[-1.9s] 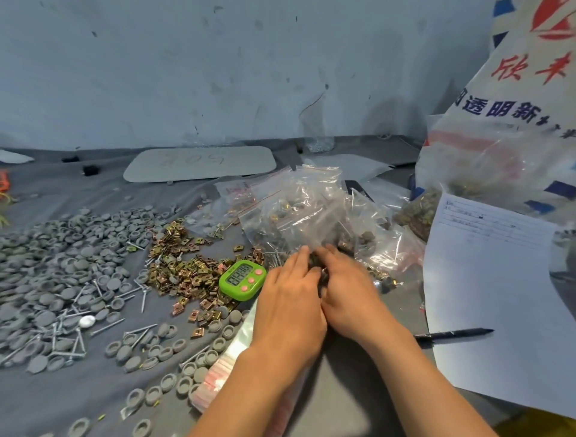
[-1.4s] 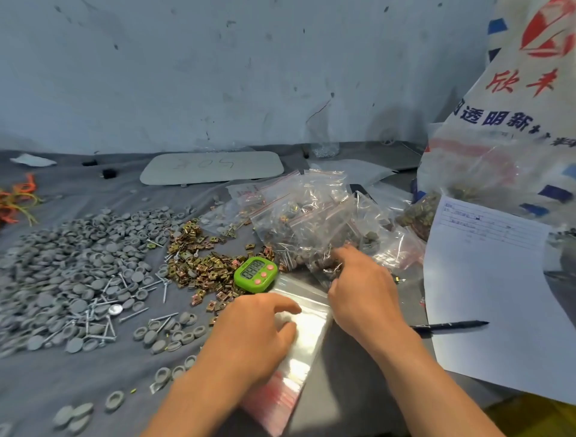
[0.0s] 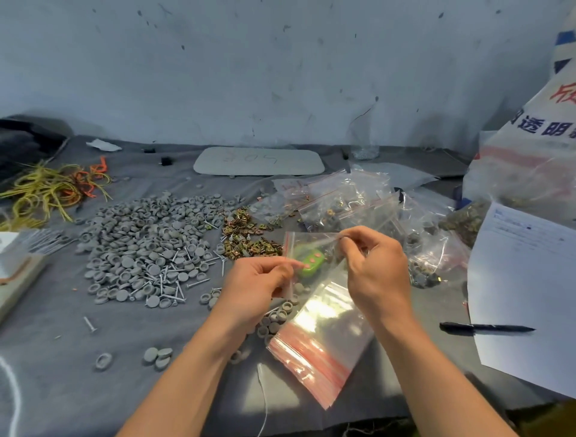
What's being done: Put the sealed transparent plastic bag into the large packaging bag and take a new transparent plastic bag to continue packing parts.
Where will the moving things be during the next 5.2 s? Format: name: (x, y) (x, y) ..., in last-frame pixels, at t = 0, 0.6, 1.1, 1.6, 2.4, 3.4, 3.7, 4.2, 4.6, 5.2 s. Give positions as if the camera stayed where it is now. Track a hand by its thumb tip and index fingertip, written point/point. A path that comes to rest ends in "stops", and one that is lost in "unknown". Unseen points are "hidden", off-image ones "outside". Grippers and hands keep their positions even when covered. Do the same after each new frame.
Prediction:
small clear zip bag: (317, 259) (235, 227) (184, 260) (189, 256) (161, 236) (174, 260) (138, 290) (44, 262) (76, 255) (119, 263)
left hand: (289, 267)/(305, 267) (228, 261)/(224, 276) (220, 280)/(203, 292) (211, 264)/(208, 279) (205, 273)/(209, 256) (201, 298)/(197, 239) (170, 305)/(180, 245) (78, 263)/(20, 245) (90, 268)/(55, 243) (134, 270)/(122, 257)
right hand: (341, 237)/(332, 242) (244, 253)/(241, 250) (210, 262)/(212, 289) (212, 255)/(213, 283) (211, 275)/(193, 260) (195, 285)/(176, 276) (180, 300)/(151, 292) (92, 252)/(108, 223) (95, 237)/(103, 231) (150, 251)/(149, 233)

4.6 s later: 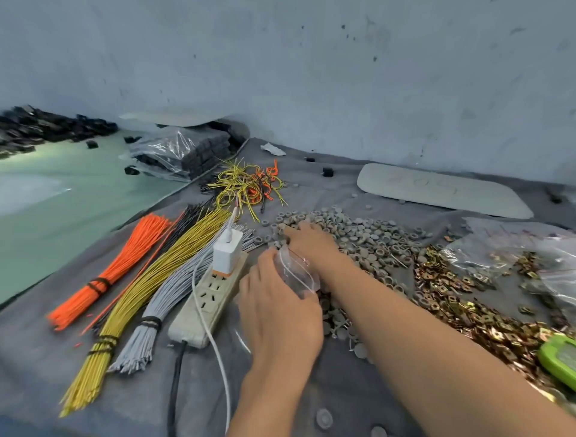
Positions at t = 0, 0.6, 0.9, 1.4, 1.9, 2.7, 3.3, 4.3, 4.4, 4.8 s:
small clear zip bag: (293, 271) (326, 290) (334, 279) (377, 344) (397, 326) (417, 314) (425, 305) (425, 323) (427, 323) (422, 316)
grey plastic cap: hidden hidden hidden hidden (443, 339) (512, 306) hidden hidden hidden hidden
left hand: (301, 288)/(276, 253) (337, 301)/(328, 283) (350, 291)/(340, 260) (378, 371)/(384, 349) (410, 356)/(408, 306) (444, 356)/(429, 302) (487, 372)/(428, 261) (432, 344)/(430, 309) (435, 351)/(438, 315) (442, 350)/(423, 311)
right hand: (283, 245)/(285, 238) (356, 285)/(350, 261) (424, 333)/(395, 296) (415, 328)/(407, 329) (440, 331)/(441, 337) (503, 313)/(511, 294) (442, 335)/(441, 327) (444, 325)/(450, 316) (438, 330)/(444, 316) (467, 302)/(460, 319)

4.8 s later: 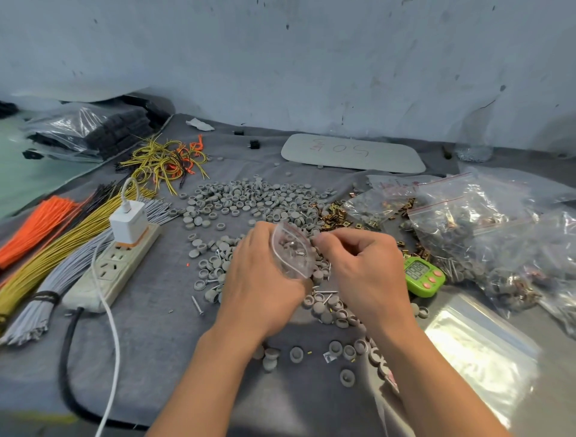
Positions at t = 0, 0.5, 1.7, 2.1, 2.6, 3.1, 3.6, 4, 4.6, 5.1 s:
small clear zip bag: (292, 251) (271, 245) (274, 257) (306, 270) (300, 269) (275, 255) (270, 254) (275, 257) (288, 264) (264, 250)
left hand: (309, 277)/(289, 247) (292, 270)/(269, 228) (289, 280)/(271, 242) (313, 293)/(305, 254) (308, 279)/(298, 271) (289, 264)/(269, 245) (280, 266)/(263, 244) (285, 265)/(266, 245) (301, 279)/(296, 260) (278, 268)/(261, 244)
right hand: (320, 234)/(315, 248) (326, 304)/(309, 295) (339, 310)/(325, 309) (316, 265)/(305, 262) (299, 281)/(296, 296) (329, 254)/(318, 224) (322, 288)/(307, 275) (326, 260)/(315, 258) (295, 257)/(280, 256) (318, 306)/(301, 299)

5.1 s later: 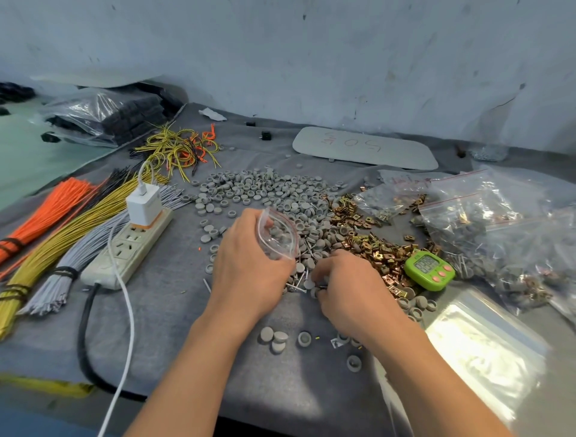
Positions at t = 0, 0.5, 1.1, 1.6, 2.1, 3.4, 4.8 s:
small clear zip bag: (276, 236) (286, 245) (294, 249) (280, 240) (293, 249) (277, 240) (308, 262)
left hand: (289, 254)/(273, 230) (295, 261)/(282, 232) (305, 266)/(292, 238) (296, 258)/(276, 231) (301, 259)/(288, 237) (292, 253)/(272, 231) (314, 276)/(307, 253)
right hand: (326, 294)/(310, 286) (328, 246)/(316, 237) (325, 238)/(313, 232) (340, 294)/(326, 290) (324, 250)/(315, 246) (349, 301)/(322, 296) (315, 259)/(308, 247)

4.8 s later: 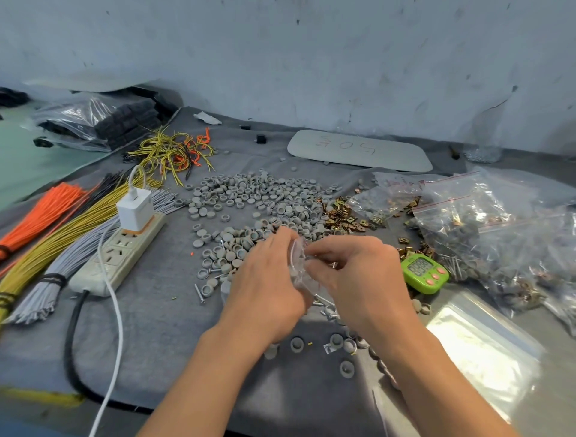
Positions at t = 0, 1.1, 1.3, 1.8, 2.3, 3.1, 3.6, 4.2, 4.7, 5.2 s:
small clear zip bag: (301, 267) (258, 246) (271, 251) (287, 261) (279, 252) (254, 241) (258, 243) (269, 253) (275, 303) (258, 308)
left hand: (306, 280)/(299, 258) (274, 260)/(252, 238) (285, 261)/(265, 241) (293, 272)/(280, 251) (296, 265)/(279, 241) (272, 254)/(249, 231) (273, 253)/(252, 233) (285, 267)/(267, 240) (247, 261)/(263, 242) (251, 298)/(262, 276)
right hand: (307, 264)/(300, 252) (334, 275)/(313, 261) (333, 269)/(311, 258) (301, 251)/(298, 239) (301, 236)/(290, 236) (307, 306)/(300, 299) (320, 296)/(308, 287) (304, 267)/(285, 265) (310, 294)/(300, 301) (279, 313)/(270, 316)

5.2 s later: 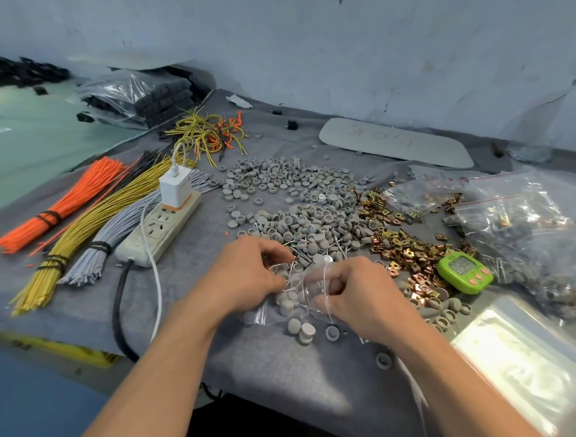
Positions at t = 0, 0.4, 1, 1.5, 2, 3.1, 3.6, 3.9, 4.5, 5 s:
small clear zip bag: (292, 292) (288, 293) (294, 293) (306, 293) (303, 295) (268, 212) (313, 248) (310, 239) (290, 229) (303, 237)
silver screw: hidden hidden hidden hidden hidden hidden (353, 227) (340, 224) hidden hidden
left hand: (285, 281)/(297, 261) (288, 280)/(297, 263) (289, 278)/(298, 266) (290, 275)/(300, 262) (293, 274)/(301, 263) (292, 234)/(275, 208) (328, 272)/(318, 227) (327, 265)/(318, 229) (304, 255)/(294, 217) (314, 260)/(306, 223)
right hand: (313, 298)/(305, 300) (305, 287)/(299, 296) (305, 290)/(301, 302) (359, 254)/(350, 255) (329, 292)/(324, 299) (314, 271)/(330, 280) (341, 229)/(340, 235) (347, 213)/(338, 220) (352, 284)/(329, 274) (333, 274)/(343, 272)

